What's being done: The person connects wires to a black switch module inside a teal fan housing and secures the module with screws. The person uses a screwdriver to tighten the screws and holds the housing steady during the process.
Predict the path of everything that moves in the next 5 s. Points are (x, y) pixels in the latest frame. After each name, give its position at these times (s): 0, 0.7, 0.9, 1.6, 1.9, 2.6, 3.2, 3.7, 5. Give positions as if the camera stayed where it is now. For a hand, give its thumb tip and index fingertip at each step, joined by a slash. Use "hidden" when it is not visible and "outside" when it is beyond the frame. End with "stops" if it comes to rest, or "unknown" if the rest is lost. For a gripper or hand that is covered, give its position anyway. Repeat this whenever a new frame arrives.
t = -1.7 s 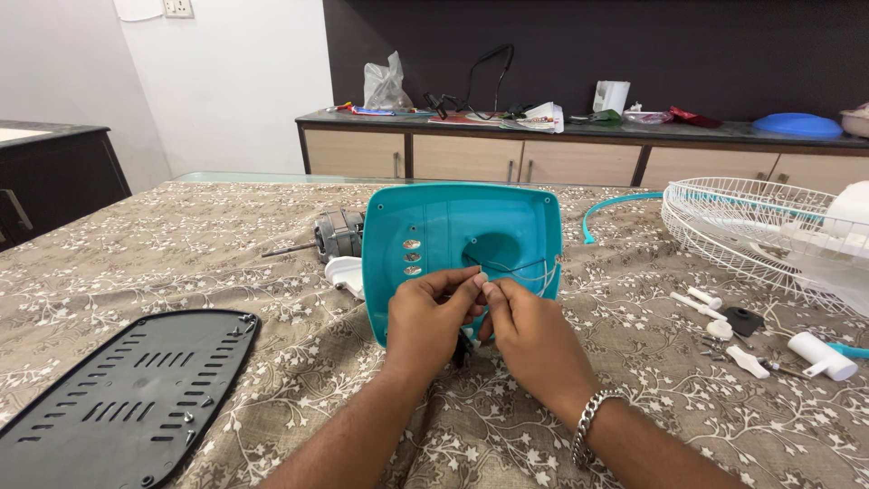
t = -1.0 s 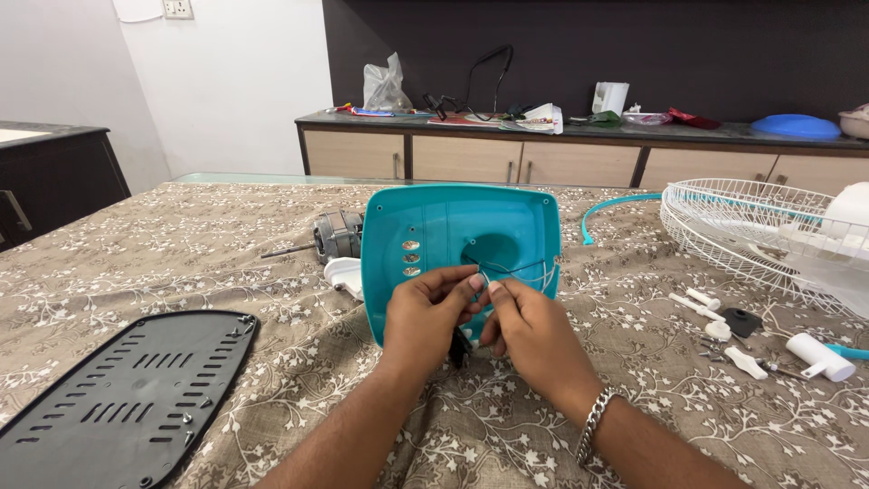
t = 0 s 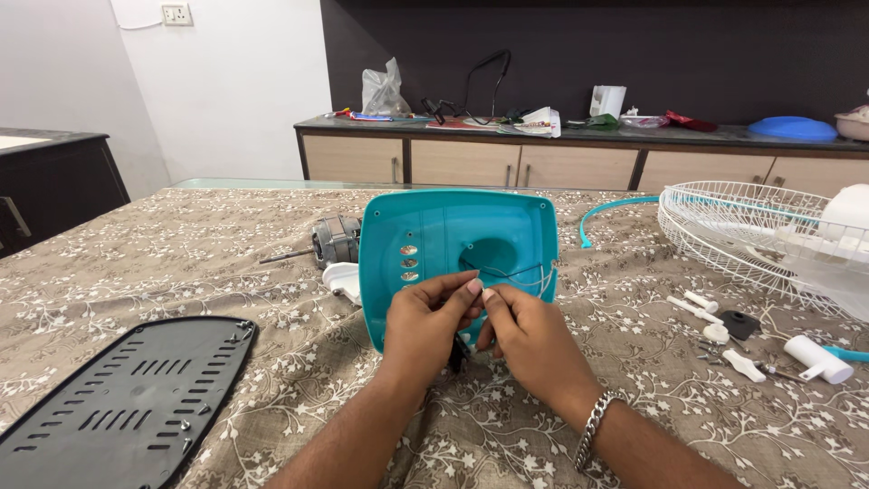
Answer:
small translucent wire cap: (483, 288) (483, 289) (483, 289) (496, 270) hidden hidden hidden hidden hidden
left hand: (472, 286)/(476, 277) (473, 287)/(477, 279) (474, 290)/(477, 280) (473, 285)/(475, 281) (470, 285)/(469, 277) (471, 289)/(467, 289) (464, 283)/(471, 285) (461, 282)/(466, 285) (466, 280)/(463, 296)
right hand: (487, 294)/(478, 318) (488, 295)/(480, 321) (488, 295)/(478, 322) (501, 285)/(494, 303) (592, 270)/(595, 274) (514, 302)/(515, 285) (478, 297)/(482, 288) (472, 293)/(474, 287) (482, 298)/(485, 285)

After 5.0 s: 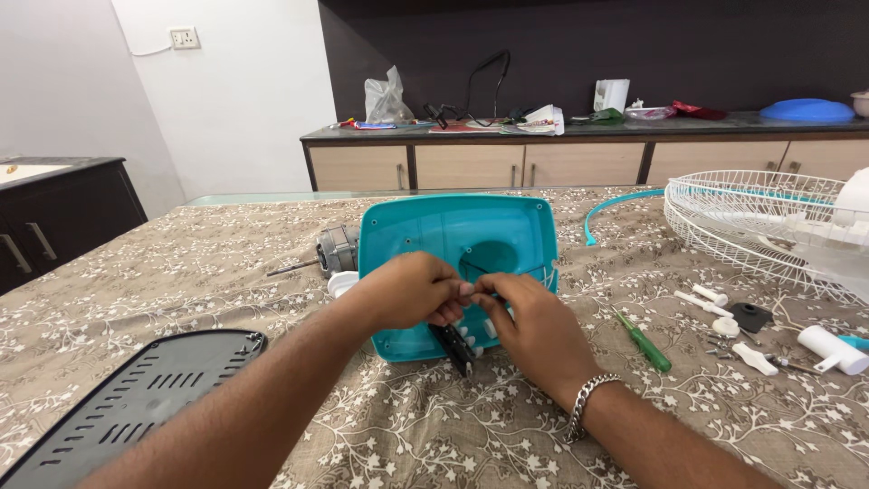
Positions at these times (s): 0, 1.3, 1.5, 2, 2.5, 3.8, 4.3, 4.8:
left hand: (464, 284)/(462, 299) (463, 291)/(454, 297) (477, 295)/(466, 286) (480, 276)/(471, 305) (472, 250)/(447, 296) (483, 281)/(481, 300) (473, 258)/(459, 303) (461, 293)/(464, 291)

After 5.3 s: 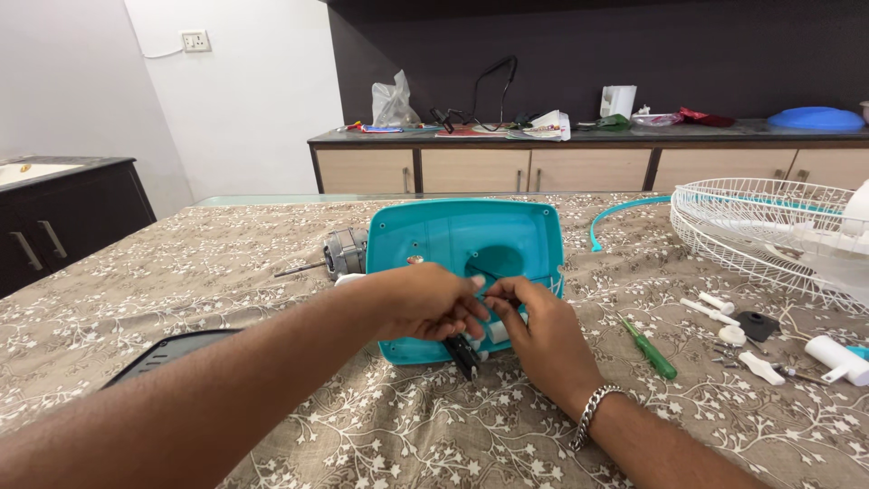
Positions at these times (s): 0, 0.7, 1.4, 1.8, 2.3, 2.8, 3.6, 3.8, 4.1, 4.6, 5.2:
black switch module with white buttons: (462, 352) (462, 352) (462, 352) (458, 345) (472, 348) (465, 324) (454, 302) stops
left hand: (476, 279)/(481, 319) (479, 270)/(473, 319) (467, 285)/(434, 279) (487, 395)/(423, 295) (497, 398)/(442, 321) (487, 368)/(433, 293) (480, 338)/(417, 255) (478, 332)/(414, 255) (479, 328)/(409, 256) stops
right hand: (495, 302)/(496, 294) (495, 302)/(498, 296) (493, 296)/(489, 284) (491, 305)/(485, 298) (490, 308)/(487, 305) (489, 307)/(487, 300) (487, 314)/(483, 304) (487, 310)/(482, 300) stops

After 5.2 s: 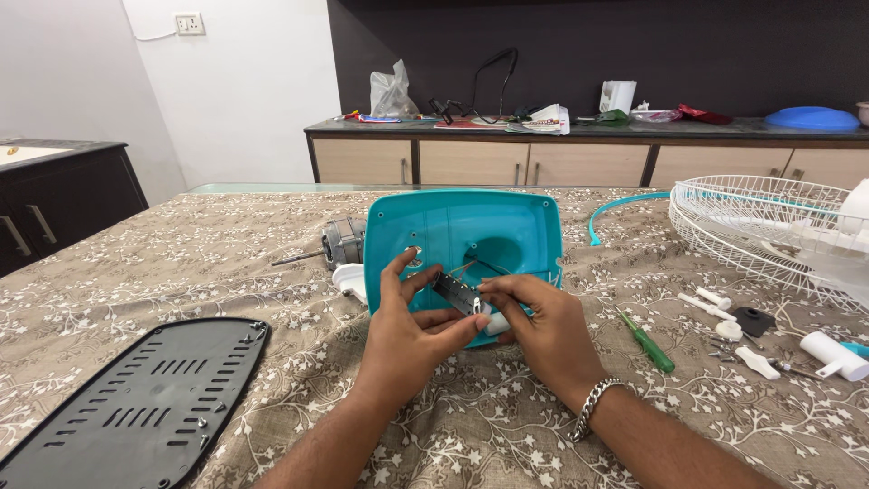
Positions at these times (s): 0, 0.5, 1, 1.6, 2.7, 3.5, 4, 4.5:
black switch module with white buttons: (459, 295) (460, 296) (458, 293) (459, 295) (458, 292) (451, 292) (467, 335) (474, 344)
left hand: (479, 319)/(408, 253) (481, 320)/(410, 253) (474, 316)/(409, 254) (475, 318)/(412, 255) (472, 316)/(409, 255) (476, 322)/(408, 252) (492, 372)/(457, 298) (458, 313)/(460, 310)
right hand: (493, 298)/(482, 290) (492, 299)/(482, 291) (495, 298)/(483, 292) (494, 298)/(484, 292) (493, 297)/(483, 289) (492, 296)/(492, 290) (498, 297)/(494, 293) (482, 312)/(480, 306)

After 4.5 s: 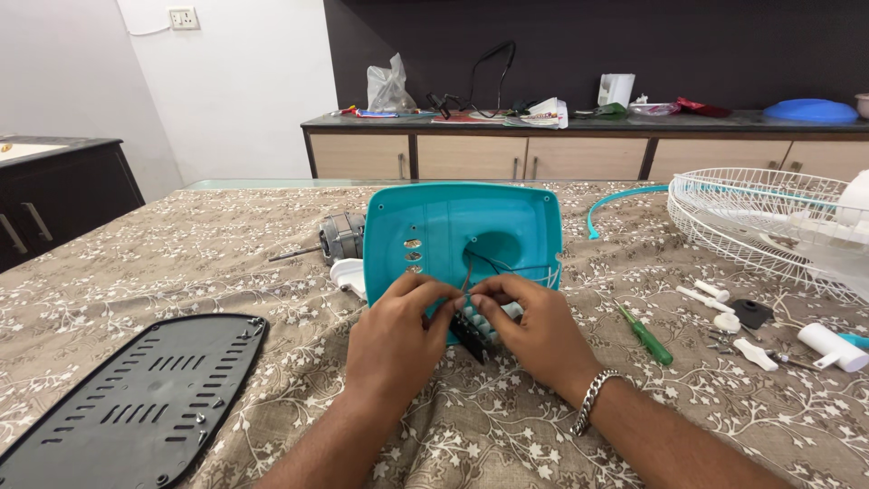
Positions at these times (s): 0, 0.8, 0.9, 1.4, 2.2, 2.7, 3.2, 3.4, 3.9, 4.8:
black switch module with white buttons: (470, 336) (468, 335) (468, 334) (488, 337) (490, 313) (495, 341) (476, 321) (480, 309) (456, 269) (465, 279)
thin black wire: (471, 291) (485, 272) (484, 272) (489, 267) (492, 261) (490, 264) (493, 265) (497, 264) (485, 264) (490, 273)
left hand: (454, 304)/(456, 301) (500, 372)/(445, 284) (499, 372)/(446, 290) (468, 308)/(437, 276) (496, 307)/(464, 288) (493, 334)/(441, 317) (513, 337)/(461, 314) (503, 319)/(462, 299) (459, 267)/(437, 253) (468, 281)/(451, 259)
right hand: (478, 304)/(476, 297) (494, 282)/(490, 283) (495, 281)/(491, 282) (503, 274)/(494, 280) (505, 269)/(499, 269) (499, 274)/(493, 276) (500, 278)/(497, 277) (512, 268)/(507, 271) (499, 276)/(490, 280) (502, 282)/(495, 284)

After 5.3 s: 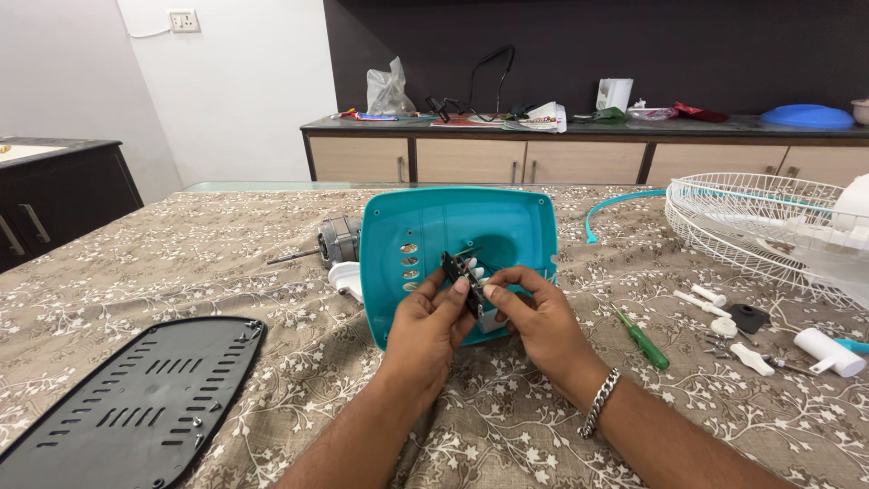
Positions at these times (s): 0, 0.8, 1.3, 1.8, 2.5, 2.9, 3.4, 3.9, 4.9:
black switch module with white buttons: (464, 284) (464, 284) (465, 285) (465, 286) (463, 286) (476, 300) (481, 327) (478, 331) (476, 333)
left hand: (461, 284)/(461, 265) (462, 285)/(460, 267) (464, 288)/(455, 271) (462, 286)/(449, 271) (458, 282)/(437, 263) (478, 312)/(473, 295) (481, 302)/(475, 284) (467, 295)/(462, 294) (465, 297)/(464, 293)
right hand: (492, 291)/(487, 290) (491, 291)/(486, 289) (490, 294)/(488, 292) (490, 297)/(489, 291) (488, 296)/(482, 295) (517, 270)/(509, 265) (498, 293)/(487, 289) (491, 301)/(481, 292) (486, 305)/(486, 296)

